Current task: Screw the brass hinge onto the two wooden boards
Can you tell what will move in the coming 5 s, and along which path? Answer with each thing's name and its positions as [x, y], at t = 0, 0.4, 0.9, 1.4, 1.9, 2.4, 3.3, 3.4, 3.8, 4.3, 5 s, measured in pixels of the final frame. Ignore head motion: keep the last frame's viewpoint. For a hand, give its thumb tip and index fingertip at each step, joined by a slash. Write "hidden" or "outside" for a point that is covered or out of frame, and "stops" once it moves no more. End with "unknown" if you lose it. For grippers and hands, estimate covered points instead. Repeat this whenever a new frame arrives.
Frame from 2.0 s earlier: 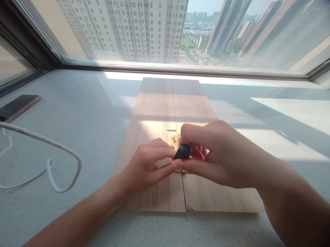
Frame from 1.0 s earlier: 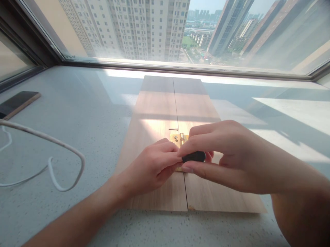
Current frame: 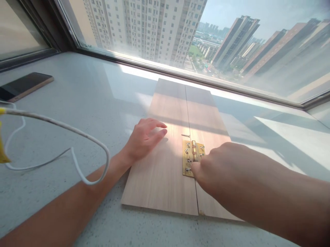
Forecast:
right hand: [225, 182]/[220, 191] [217, 177]/[216, 188] [210, 176]/[209, 185] [214, 172]/[213, 182] [211, 175]/[212, 183] [209, 179]/[213, 187] [210, 180]/[208, 186] [210, 180]/[210, 188] [210, 179]/[209, 185] [213, 175]/[213, 183] [207, 181]/[211, 189]

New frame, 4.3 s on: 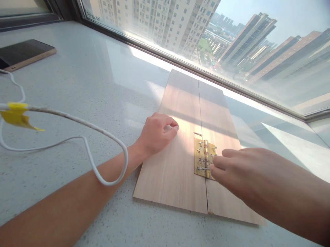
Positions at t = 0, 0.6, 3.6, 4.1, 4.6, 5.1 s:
right hand: [229, 179]/[230, 187] [223, 184]/[227, 193] [222, 168]/[224, 177] [225, 171]/[225, 180] [229, 177]/[226, 185] [222, 184]/[223, 190]

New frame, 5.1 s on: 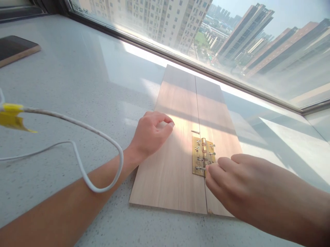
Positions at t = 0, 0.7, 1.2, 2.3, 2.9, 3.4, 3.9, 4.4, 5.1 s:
black-handled screwdriver: [209, 169] [212, 169] [213, 169] [217, 169] [215, 170] [216, 170] [216, 169] [216, 167] [218, 166]
right hand: [221, 183]/[223, 190] [222, 178]/[227, 186] [231, 177]/[225, 181] [241, 176]/[239, 187] [241, 177]/[227, 185] [234, 184]/[231, 190] [236, 171]/[236, 182] [219, 164]/[236, 182] [219, 167]/[227, 179]

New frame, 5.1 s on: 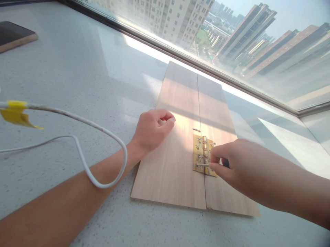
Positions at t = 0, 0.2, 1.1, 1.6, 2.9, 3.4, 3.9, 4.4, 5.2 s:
black-handled screwdriver: [219, 164] [211, 167] [214, 167] [209, 167] hidden [213, 168] [214, 163] [229, 157] [247, 150]
small silver screw: [196, 130] [196, 130] [196, 130] [196, 130] [196, 130] [196, 130] [196, 130] [196, 130] [215, 136]
left hand: [172, 120]/[175, 124] [171, 120]/[174, 124] [172, 120]/[174, 124] [172, 120]/[174, 125] [172, 120]/[174, 125] [172, 119]/[175, 124] [172, 119]/[175, 124] [190, 130]/[191, 128] [219, 138]/[217, 139]
right hand: [220, 165]/[228, 177] [224, 180]/[225, 185] [227, 174]/[232, 185] [226, 184]/[224, 187] unknown

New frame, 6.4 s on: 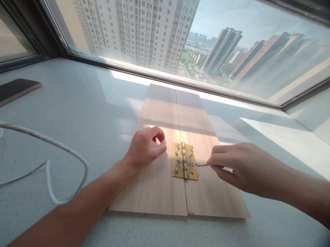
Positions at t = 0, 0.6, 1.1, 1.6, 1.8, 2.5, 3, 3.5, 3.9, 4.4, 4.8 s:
black-handled screwdriver: [215, 159] [206, 163] [204, 162] [206, 164] [202, 164] [198, 164] [202, 161] [202, 166] [217, 150] [215, 148] [214, 152]
small silver screw: [165, 141] [165, 141] [165, 141] [165, 139] [165, 139] [165, 139] [164, 138] [164, 138] [165, 139] [181, 157] hidden
left hand: [162, 141]/[162, 143] [162, 142]/[163, 143] [162, 141]/[162, 143] [162, 140]/[162, 142] [162, 140]/[161, 142] [162, 140]/[161, 141] [162, 139]/[160, 141] [162, 140]/[161, 141] [162, 140]/[163, 141] [178, 154]/[181, 156] [194, 170]/[195, 174]

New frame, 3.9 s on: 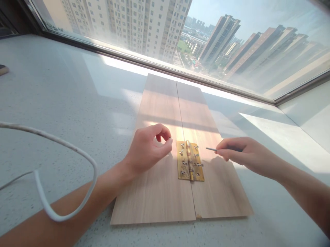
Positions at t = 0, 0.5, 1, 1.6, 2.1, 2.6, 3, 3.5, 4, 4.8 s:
small silver screw: [171, 139] [193, 160] hidden hidden hidden hidden hidden hidden [208, 177] [207, 177]
left hand: [168, 140]/[169, 142] [188, 157]/[191, 159] [203, 172]/[203, 176] [204, 173]/[203, 176] [204, 172]/[204, 176] [204, 173]/[204, 175] [204, 172]/[205, 176] [206, 174]/[211, 178] [210, 179]/[199, 173] [210, 178]/[201, 175]
right hand: [217, 150]/[221, 158] [218, 147]/[213, 146] [217, 148]/[212, 149] [219, 151]/[217, 147] [226, 149]/[224, 146] [227, 148]/[225, 147] [227, 149]/[225, 148] [227, 150]/[225, 149] [228, 151]/[225, 151] [229, 151]/[227, 150]

